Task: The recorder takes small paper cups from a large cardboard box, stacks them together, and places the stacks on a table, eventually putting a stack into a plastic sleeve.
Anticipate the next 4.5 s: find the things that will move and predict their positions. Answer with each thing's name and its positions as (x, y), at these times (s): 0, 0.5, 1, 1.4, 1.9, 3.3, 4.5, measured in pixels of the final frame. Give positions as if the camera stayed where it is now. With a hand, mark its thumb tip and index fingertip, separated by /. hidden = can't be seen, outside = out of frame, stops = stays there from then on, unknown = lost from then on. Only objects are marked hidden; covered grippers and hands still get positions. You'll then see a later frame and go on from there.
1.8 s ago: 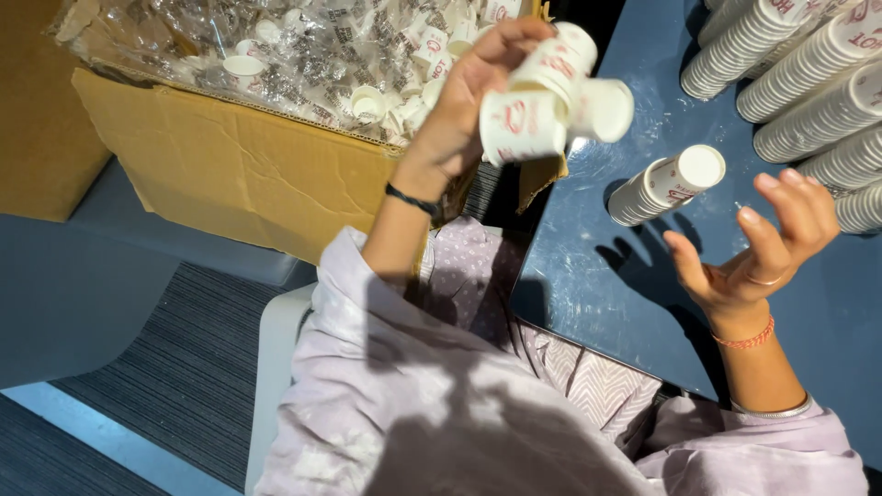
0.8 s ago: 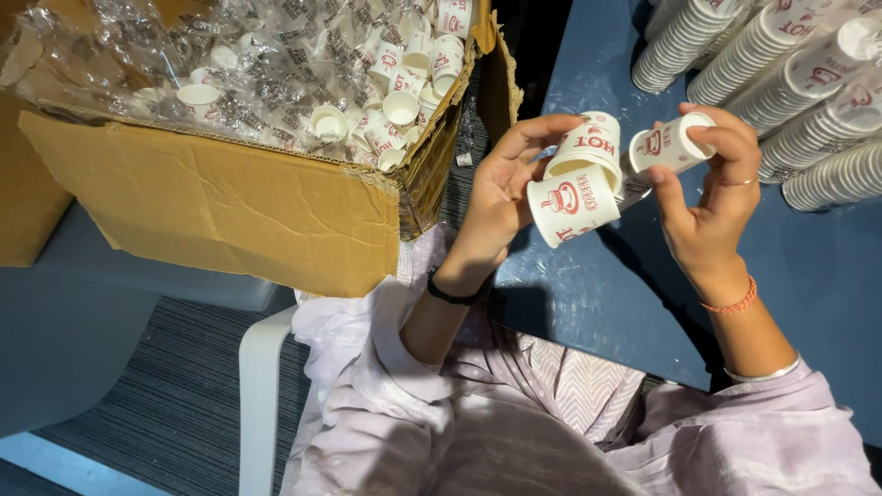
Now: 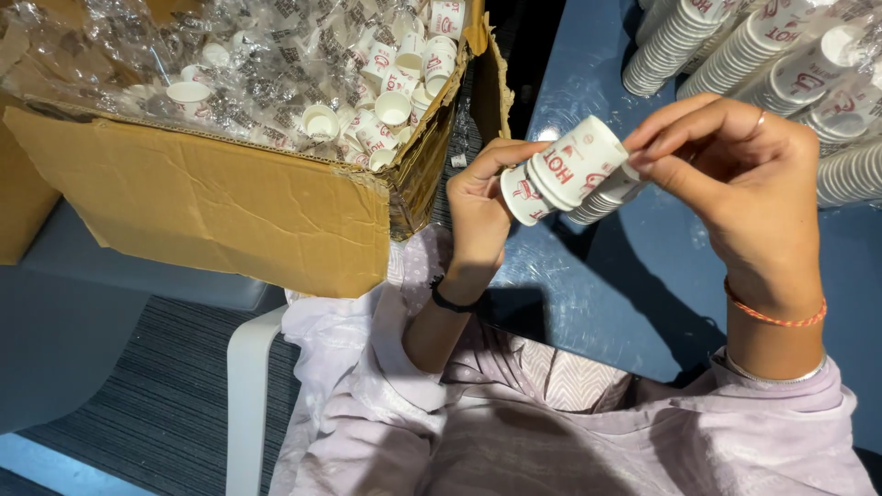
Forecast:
handful of paper cups: (562, 174) (564, 191) (537, 189) (549, 194) (581, 199) (652, 158) hidden
left hand: (542, 182)/(542, 149) (546, 188)/(544, 165) (516, 189)/(512, 173) (532, 199)/(525, 180) (556, 200)/(558, 172) (657, 222)/(616, 117) (410, 117)/(384, 80)
right hand: (649, 159)/(664, 167) (618, 193)/(635, 153) (661, 172)/(677, 130) (646, 189)/(659, 127) (603, 230)/(634, 137) (666, 184)/(694, 154) (713, 163)/(727, 133)

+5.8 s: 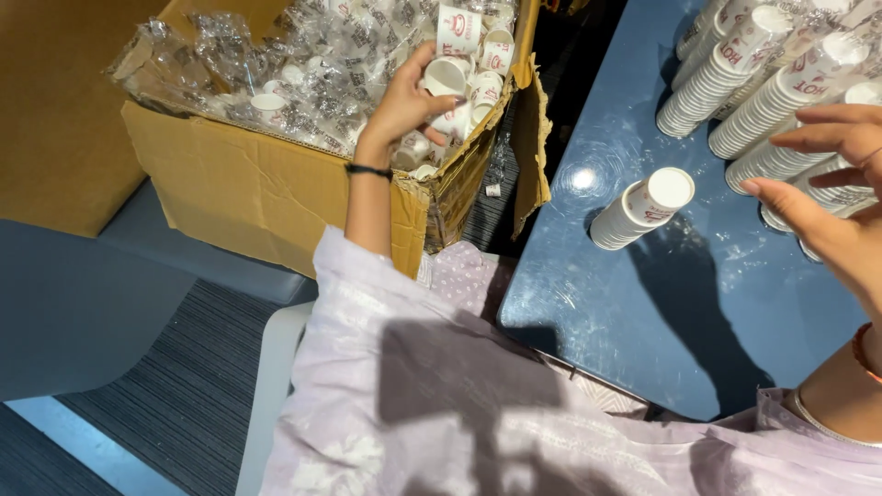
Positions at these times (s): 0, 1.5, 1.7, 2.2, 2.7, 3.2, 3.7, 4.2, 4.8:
clear plastic sleeve: hidden hidden hidden hidden hidden hidden hidden (526, 29) (596, 272)
white paper cup with red print: (458, 33) (562, 228) (551, 204) (672, 177) (664, 184) hidden hidden hidden hidden
white paper cup with red print: (445, 79) (636, 233) (724, 169) (814, 129) (705, 166) (659, 191) (659, 191) (659, 191) hidden
left hand: (458, 103)/(455, 48) (576, 237)/(578, 190) (554, 227)/(543, 155) (691, 208)/(665, 141) (688, 224)/(643, 114) (536, 114)/(512, 63) (363, 59)/(372, 57) outside (569, 200)/(651, 96)
right hand: (754, 180)/(792, 154) (641, 258)/(646, 204) (707, 193)/(743, 139) (791, 170)/(847, 102) (690, 200)/(740, 132) (700, 199)/(744, 185) (778, 203)/(818, 189) (771, 163)/(804, 108) (738, 177)/(746, 115)

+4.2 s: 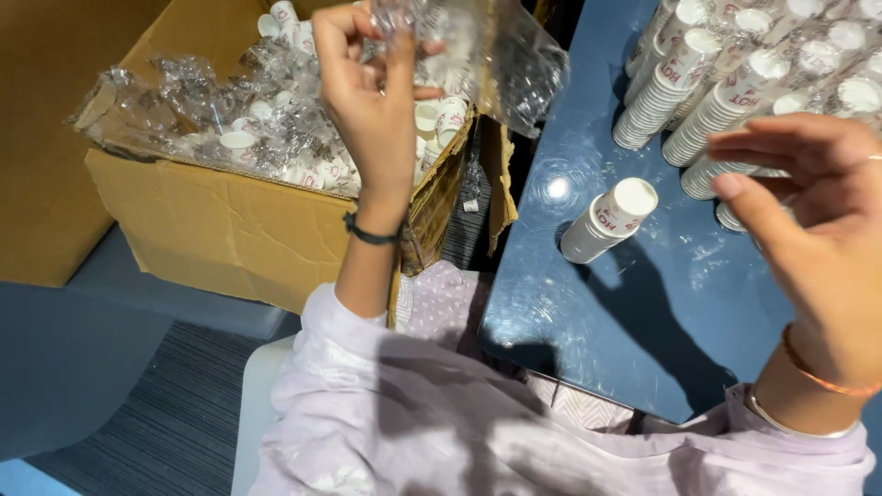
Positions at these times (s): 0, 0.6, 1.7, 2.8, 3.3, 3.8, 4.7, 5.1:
tall stack of paper cups: (606, 222) (606, 222) (606, 222) (606, 222) (628, 211) (616, 175) (607, 174) (562, 163)
clear plastic sleeve: (489, 62) (569, 288) (765, 189) (626, 206) (632, 205) (617, 172) (607, 174) (562, 165)
left hand: (404, 27)/(387, 33) (538, 223)/(609, 120) (595, 196)/(598, 184) (563, 226)/(563, 198) (604, 232)/(603, 194) (604, 241)/(590, 183) (614, 257)/(597, 250) (570, 235)/(576, 223)
right hand: (724, 178)/(748, 126) (698, 191)/(700, 132) (677, 195)/(665, 177) (623, 244)/(622, 211) (608, 258)/(613, 218) (614, 211)/(643, 163) (632, 207)/(653, 204) (594, 242)/(573, 205)

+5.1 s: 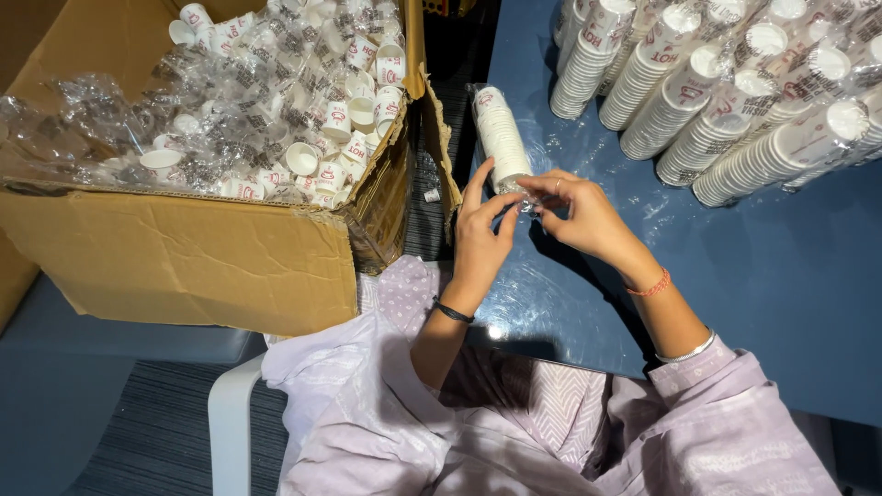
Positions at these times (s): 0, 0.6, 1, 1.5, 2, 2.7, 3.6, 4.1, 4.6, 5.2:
tall stack of paper cups: (502, 141) (491, 151) (519, 161) (503, 171) (546, 146) (617, 95) stops
clear plastic sleeve: (502, 143) (491, 151) (518, 158) (502, 168) (545, 143) (617, 95) stops
left hand: (520, 211)/(524, 199) (506, 210)/(483, 166) (513, 220)/(511, 174) (507, 208)/(483, 178) (524, 217)/(531, 167) (543, 222)/(531, 182) (451, 159)/(446, 127) (363, 194)/(354, 149) (357, 210)/(377, 152) (363, 210)/(378, 169)
right hand: (542, 215)/(518, 181) (524, 203)/(521, 193) (530, 207)/(540, 163) (520, 222)/(524, 169) (537, 205)/(572, 112) (590, 141)/(600, 140) (545, 179)/(542, 163) (546, 185)/(545, 169) (548, 183)/(546, 167) (538, 201)/(565, 122)

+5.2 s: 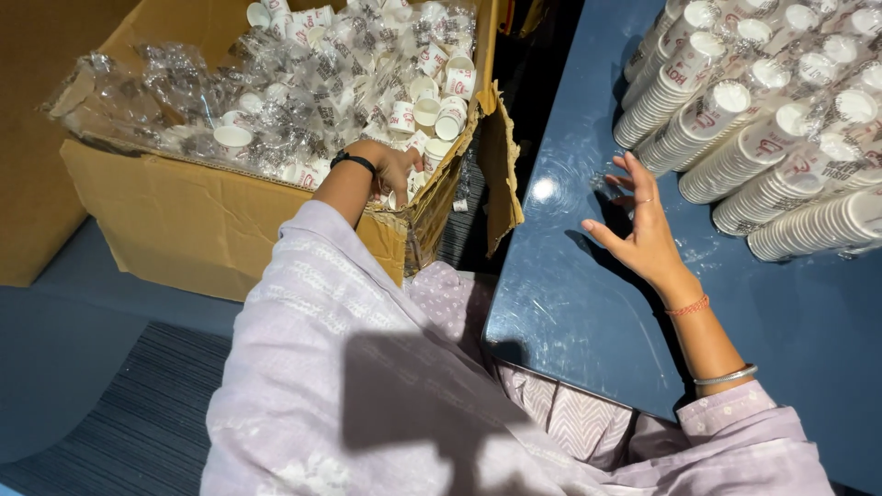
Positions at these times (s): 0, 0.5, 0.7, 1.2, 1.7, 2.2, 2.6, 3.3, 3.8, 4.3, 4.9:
short stack of paper cups: hidden hidden hidden hidden hidden hidden (411, 145) (420, 160) (401, 144) (380, 128) (459, 58)
white paper cup with red print: hidden hidden hidden hidden hidden hidden hidden hidden hidden (329, 154) (428, 139)
left hand: (401, 207)/(419, 169) (399, 207)/(416, 172) (402, 200)/(414, 169) (408, 203)/(430, 165) (429, 179)/(425, 180) (416, 189)/(422, 176) (396, 134)/(405, 115) (414, 162)/(429, 136) (407, 181)/(399, 172) (362, 133)/(379, 121) (430, 67)/(443, 44)
right hand: (584, 225)/(628, 151) (596, 220)/(621, 158) (636, 207)/(595, 170) (605, 204)/(585, 186) (598, 211)/(581, 195) (600, 211)/(583, 198) (594, 211)/(576, 199) (593, 213)/(576, 204) (593, 218)/(577, 208) (590, 215)/(574, 206) (591, 213)/(584, 197)

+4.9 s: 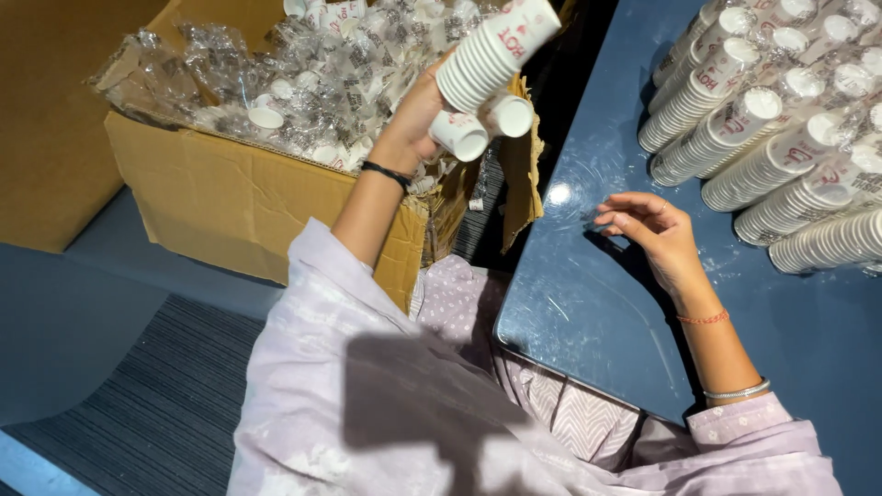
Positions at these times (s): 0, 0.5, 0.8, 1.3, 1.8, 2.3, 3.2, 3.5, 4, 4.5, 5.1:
short stack of paper cups: (495, 55) (543, 200) (515, 208) (529, 235) (527, 227) (526, 220) (545, 230) (556, 237) (562, 242) stops
white paper cup with red print: (509, 116) (588, 241) (628, 216) (606, 245) (606, 245) (606, 245) (606, 245) (606, 245) hidden hidden hidden
white paper cup with red print: hidden hidden (544, 210) (568, 245) (629, 214) (609, 239) hidden hidden hidden hidden hidden
white paper cup with red print: (459, 135) (537, 272) (524, 274) (529, 305) (532, 297) (533, 289) (620, 223) (623, 231) hidden hidden hidden
white paper cup with red print: hidden hidden hidden hidden hidden hidden hidden hidden (647, 204) (625, 230) hidden
left hand: (466, 63)/(479, 41) (525, 213)/(547, 207) (516, 219)/(543, 211) (531, 247)/(565, 248) (529, 237)/(555, 218) (526, 238)/(546, 233) (540, 245)/(555, 232) (545, 249)/(554, 235) (549, 252)/(556, 233) stops
right hand: (619, 215)/(612, 199) (577, 266)/(583, 219) (616, 239)/(612, 200) (599, 265)/(589, 209) (631, 227)/(624, 197) (591, 271)/(600, 222) (616, 235)/(618, 204) (622, 244)/(619, 209) (652, 225)/(671, 183) (626, 254)/(629, 199) (663, 232)/(672, 203)

